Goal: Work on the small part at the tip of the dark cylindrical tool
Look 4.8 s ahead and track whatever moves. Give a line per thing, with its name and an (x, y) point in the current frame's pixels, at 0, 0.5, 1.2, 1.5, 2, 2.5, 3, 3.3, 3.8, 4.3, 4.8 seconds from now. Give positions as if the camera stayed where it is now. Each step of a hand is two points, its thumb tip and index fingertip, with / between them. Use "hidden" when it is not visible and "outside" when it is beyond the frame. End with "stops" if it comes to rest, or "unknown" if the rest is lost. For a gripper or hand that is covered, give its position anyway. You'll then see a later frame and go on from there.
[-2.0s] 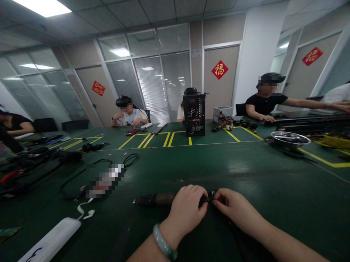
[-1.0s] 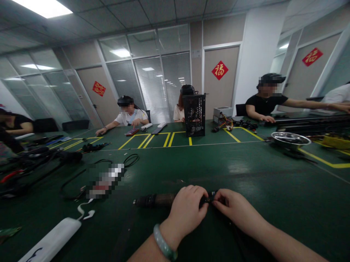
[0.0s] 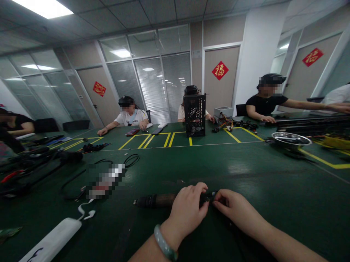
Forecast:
dark cylindrical electric screwdriver: (174, 199) (174, 199) (174, 200) (174, 199) (173, 198) (173, 198) (173, 199) (173, 198) (177, 195) (185, 189) (184, 190)
left hand: (206, 204)/(207, 192) (207, 206)/(209, 200) (205, 203)/(208, 198) (206, 203)/(207, 197) (205, 198)/(205, 193) (205, 198)/(208, 194) (205, 199)/(208, 194) (205, 198)/(206, 195) (208, 197)/(209, 193) (216, 191)/(216, 187) (216, 191)/(216, 188)
right hand: (216, 202)/(217, 206) (216, 202)/(217, 205) (215, 200)/(216, 204) (215, 200)/(216, 204) (213, 197)/(215, 200) (213, 198)/(215, 201) (213, 198)/(214, 202) (213, 198)/(214, 202) (216, 196)/(216, 200) (221, 189)/(222, 193) (221, 189)/(222, 194)

